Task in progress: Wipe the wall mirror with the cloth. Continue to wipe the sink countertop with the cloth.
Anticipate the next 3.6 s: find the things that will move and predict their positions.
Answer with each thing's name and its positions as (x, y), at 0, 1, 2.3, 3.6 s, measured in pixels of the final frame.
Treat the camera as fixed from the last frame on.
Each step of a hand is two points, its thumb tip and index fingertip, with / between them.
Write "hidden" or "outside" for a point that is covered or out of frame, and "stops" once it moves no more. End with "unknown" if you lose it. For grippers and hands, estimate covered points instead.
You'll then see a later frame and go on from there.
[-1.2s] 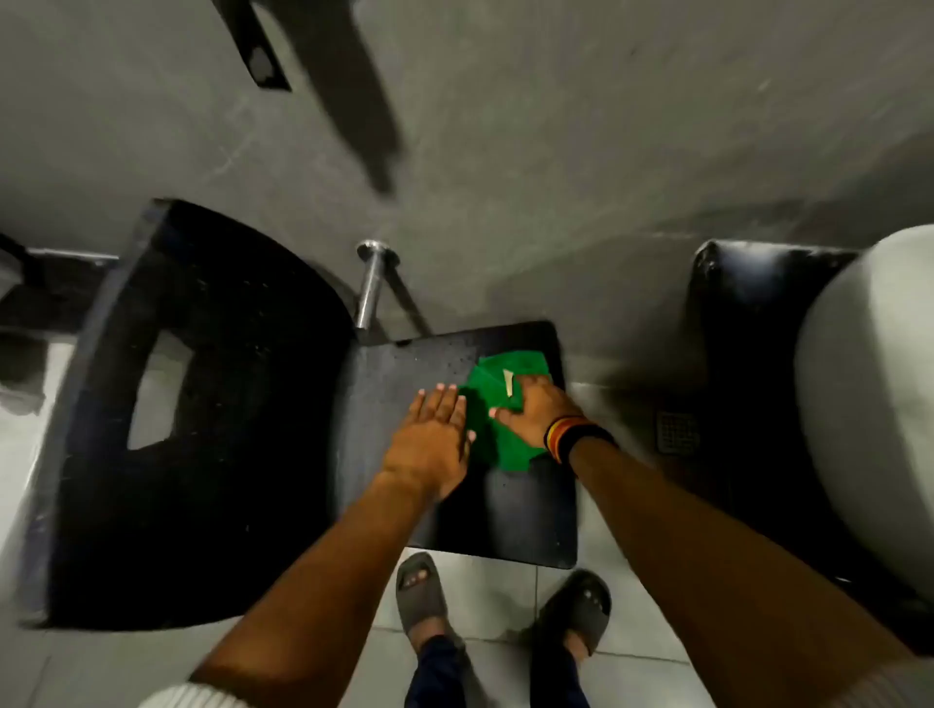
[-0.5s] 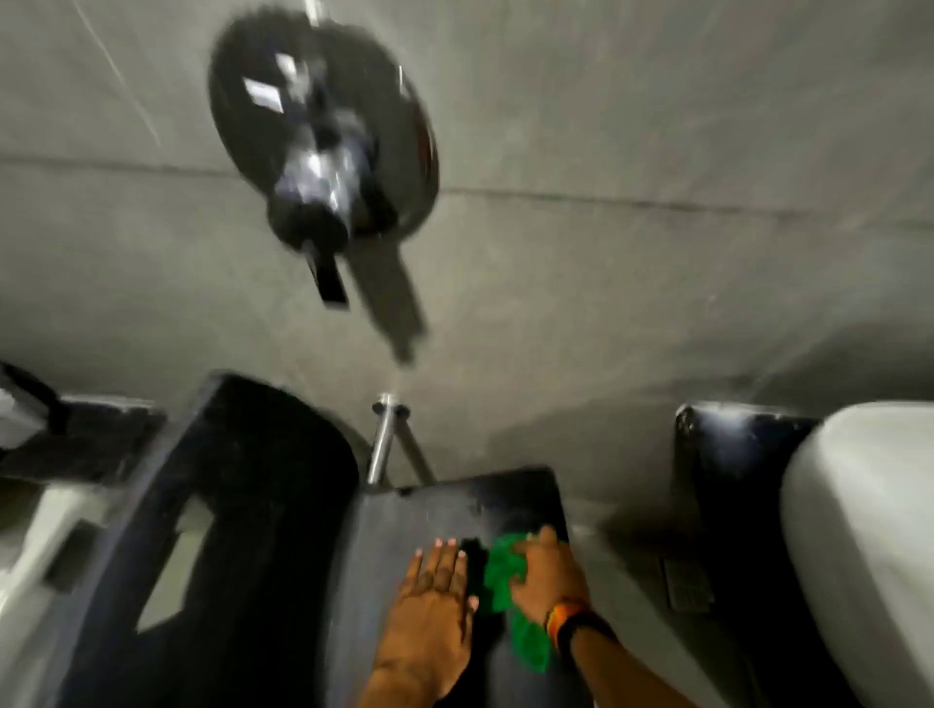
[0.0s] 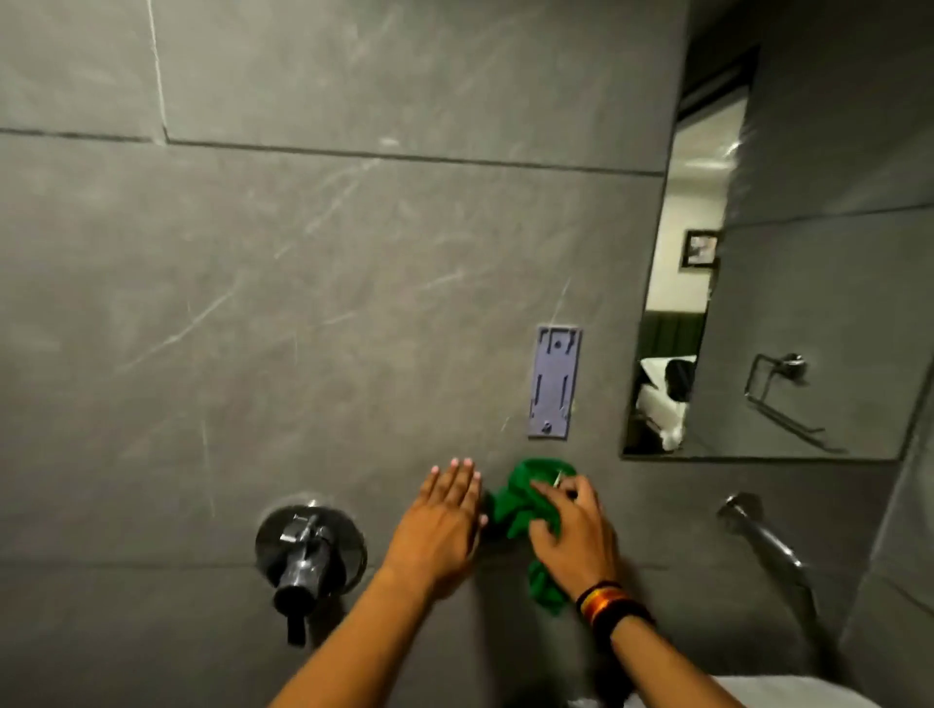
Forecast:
green cloth: (531, 508) (725, 270) (870, 409) (475, 698)
left hand: (484, 507)/(478, 458) (512, 349)/(505, 300) (510, 351)/(503, 300) outside
right hand: (538, 528)/(535, 487) (654, 289)/(692, 237) (836, 398)/(888, 389) outside/(463, 655)

